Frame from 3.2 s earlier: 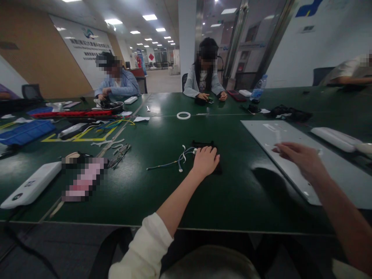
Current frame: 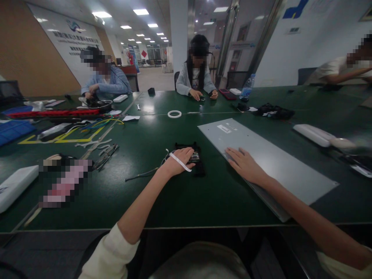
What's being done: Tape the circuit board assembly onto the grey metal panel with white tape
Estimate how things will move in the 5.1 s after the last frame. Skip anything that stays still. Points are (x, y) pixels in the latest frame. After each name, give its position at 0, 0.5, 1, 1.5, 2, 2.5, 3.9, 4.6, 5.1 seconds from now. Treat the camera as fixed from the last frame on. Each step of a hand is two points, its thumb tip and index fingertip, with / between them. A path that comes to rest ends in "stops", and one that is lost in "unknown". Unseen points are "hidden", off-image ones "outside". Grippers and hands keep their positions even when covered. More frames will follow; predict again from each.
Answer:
circuit board assembly with black frame and cables: (191, 157) (186, 158) (181, 150) (197, 159) (199, 159) (199, 159) (190, 157) (187, 156) (187, 157)
grey metal panel: (262, 161) (250, 164) (237, 173) (229, 176) (229, 176) (218, 166) (190, 169) (187, 167) (185, 168)
white tape strip: (180, 162) (177, 165) (163, 157) (185, 164) (163, 142) (149, 152) (173, 171) (147, 192) (143, 195)
white tape strip: (227, 152) (217, 159) (202, 174) (209, 164) (277, 157) (259, 140) (224, 133) (221, 132) (194, 130)
left hand: (194, 165)/(195, 152) (190, 165)/(189, 158) (182, 158)/(180, 150) (200, 168)/(199, 159) (179, 138)/(176, 131) (166, 144)/(165, 140) (184, 168)/(186, 155) (169, 183)/(167, 163) (156, 182)/(160, 166)
right hand: (230, 161)/(226, 151) (221, 171)/(216, 159) (212, 191)/(201, 177) (224, 194)/(211, 182) (269, 173)/(266, 163) (252, 154)/(249, 146) (221, 149)/(219, 139) (217, 152)/(215, 143) (193, 163)/(190, 140)

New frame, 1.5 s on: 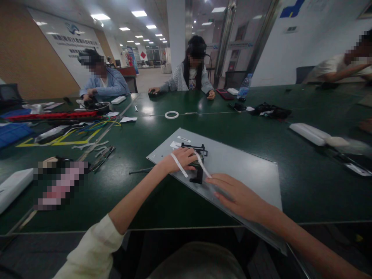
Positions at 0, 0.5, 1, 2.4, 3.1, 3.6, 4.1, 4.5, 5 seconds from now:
circuit board assembly with black frame and cables: (192, 160) (194, 159) (194, 159) (184, 158) (182, 157) (181, 157) (181, 159) (183, 161) (183, 162)
grey metal panel: (221, 177) (222, 176) (212, 168) (186, 170) (183, 168) stops
white tape strip: (180, 165) (158, 143) (145, 153) (168, 172) (141, 193) (136, 197) (135, 192) (163, 178) (169, 173)
white tape strip: (202, 165) (270, 157) (252, 140) (219, 133) (215, 132) (188, 131) (189, 135) (190, 138) (190, 138)
white tape strip: hidden hidden hidden (165, 153) (160, 159) stops
left hand: (194, 169)/(194, 160) (174, 139)/(172, 132) (162, 145)/(161, 141) (179, 169)/(181, 155) (163, 184)/(161, 164) (150, 183)/(154, 167) (153, 179)/(155, 166) (176, 170)/(177, 159) (177, 167)/(181, 159)
right hand: (216, 194)/(204, 183) (262, 173)/(260, 163) (246, 154)/(243, 146) (215, 149)/(214, 140) (212, 153)/(210, 143) (188, 164)/(184, 141) (188, 166)/(185, 144) stops

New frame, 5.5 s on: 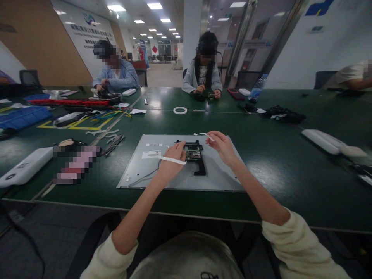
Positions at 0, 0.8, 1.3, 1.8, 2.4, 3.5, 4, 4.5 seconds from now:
white tape strip: (173, 160) (180, 146) (185, 147) (186, 148) (187, 147) (202, 165) stops
white tape strip: (203, 135) (196, 143) (200, 146) stops
left hand: (185, 151)/(186, 143) (189, 141)/(193, 134) (194, 145)/(195, 145) (193, 147)/(194, 145) (193, 145)/(194, 138) (198, 162)/(197, 166) (197, 164)/(194, 165) (191, 166)/(188, 167)
right hand: (211, 135)/(208, 136) (202, 149)/(199, 147) (205, 151)/(202, 147) (203, 151)/(204, 147) (205, 145)/(205, 147) (206, 161)/(211, 168) (207, 163)/(211, 168) (211, 163)/(214, 162)

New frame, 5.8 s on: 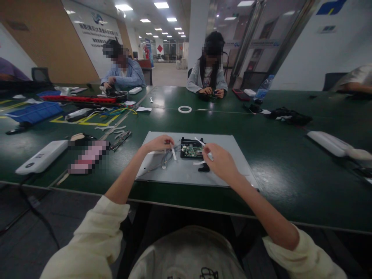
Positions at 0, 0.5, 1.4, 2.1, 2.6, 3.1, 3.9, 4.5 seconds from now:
grey metal panel: (193, 159) (193, 159) (193, 159) (193, 159) (193, 159) (195, 160) (257, 154) (286, 153)
white tape strip: (173, 153) (169, 151) (171, 153) (171, 151) (276, 135) stops
left hand: (172, 146)/(174, 145) (168, 156)/(174, 148) (168, 157)/(174, 149) (173, 155)/(173, 144) (170, 151)/(169, 140) (154, 143)/(155, 135) (158, 145)/(161, 140) (161, 146)/(163, 142)
right hand: (205, 153)/(204, 151) (177, 161)/(173, 156) (174, 160)/(172, 161) (169, 174)/(173, 171) (169, 183)/(160, 168) (169, 180)/(163, 165) (214, 138)/(218, 130) (245, 137)/(249, 132)

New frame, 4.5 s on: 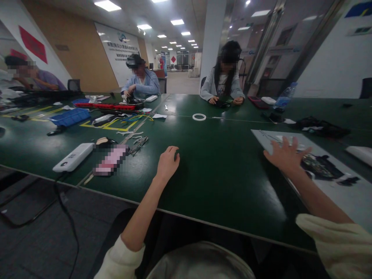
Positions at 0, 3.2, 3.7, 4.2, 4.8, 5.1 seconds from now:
circuit board assembly with black frame and cables: (323, 167) hidden (227, 150) (211, 160) (211, 162) (211, 165)
grey metal panel: (323, 170) outside stops
white tape strip: hidden hidden (241, 148) (222, 159) (228, 153) (204, 157)
left hand: (178, 154)/(180, 149) (183, 159)/(185, 157) (181, 155)/(184, 150) (182, 155)/(184, 149) (183, 156)/(186, 151) (205, 159)/(209, 154)

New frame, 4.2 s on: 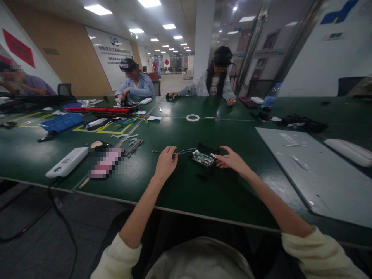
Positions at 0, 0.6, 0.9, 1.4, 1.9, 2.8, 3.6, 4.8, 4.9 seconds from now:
white tape strip: (299, 163) (299, 163) (299, 163) (299, 163) (299, 165) (299, 168) (186, 169) (189, 172) (189, 172)
white tape strip: (214, 156) (219, 149) (196, 154) (196, 163) (195, 166) (195, 168) (190, 161) (194, 168) (194, 169)
left hand: (176, 154)/(178, 148) (177, 155)/(180, 150) (199, 157)/(202, 152) (203, 159)/(206, 153) (204, 161)/(207, 157) stops
right hand: (215, 156)/(220, 147) (223, 153)/(223, 154) (201, 156)/(200, 157) (196, 160)/(202, 143) (295, 159)/(305, 156) (305, 167)/(308, 169) (189, 180)/(183, 168) unknown

